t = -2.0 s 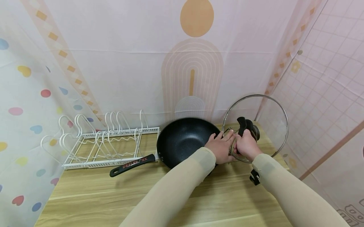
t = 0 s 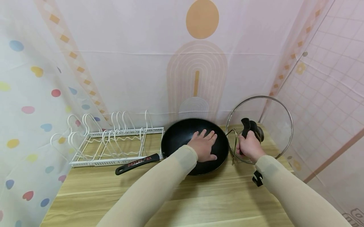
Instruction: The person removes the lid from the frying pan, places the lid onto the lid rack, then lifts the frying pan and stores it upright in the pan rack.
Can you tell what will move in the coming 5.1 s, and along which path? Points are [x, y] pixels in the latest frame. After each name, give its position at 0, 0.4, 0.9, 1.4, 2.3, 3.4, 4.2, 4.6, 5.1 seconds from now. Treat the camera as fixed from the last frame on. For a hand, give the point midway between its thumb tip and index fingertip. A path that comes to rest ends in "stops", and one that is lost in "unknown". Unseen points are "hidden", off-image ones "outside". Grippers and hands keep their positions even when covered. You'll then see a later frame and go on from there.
right hand: [231, 136] [231, 136] [231, 136] [230, 136] [234, 133] [208, 145] [204, 153] [203, 153] unknown

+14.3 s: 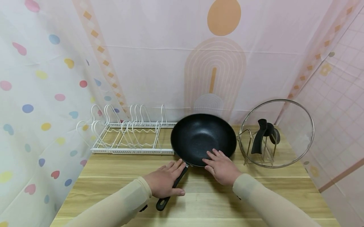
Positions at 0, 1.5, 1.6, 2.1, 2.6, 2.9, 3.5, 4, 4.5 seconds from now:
right hand: [196, 163] [200, 163] [200, 162] [200, 163] [203, 162] [204, 162] [207, 161] stops

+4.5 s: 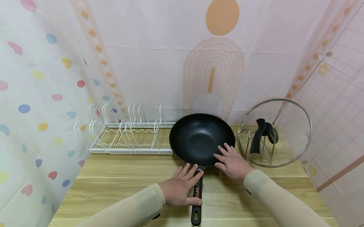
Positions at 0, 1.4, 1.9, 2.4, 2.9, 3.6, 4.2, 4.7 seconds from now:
right hand: [206, 159] [209, 156] [211, 155] [219, 155] [210, 168] [193, 185] [187, 194] [185, 192]

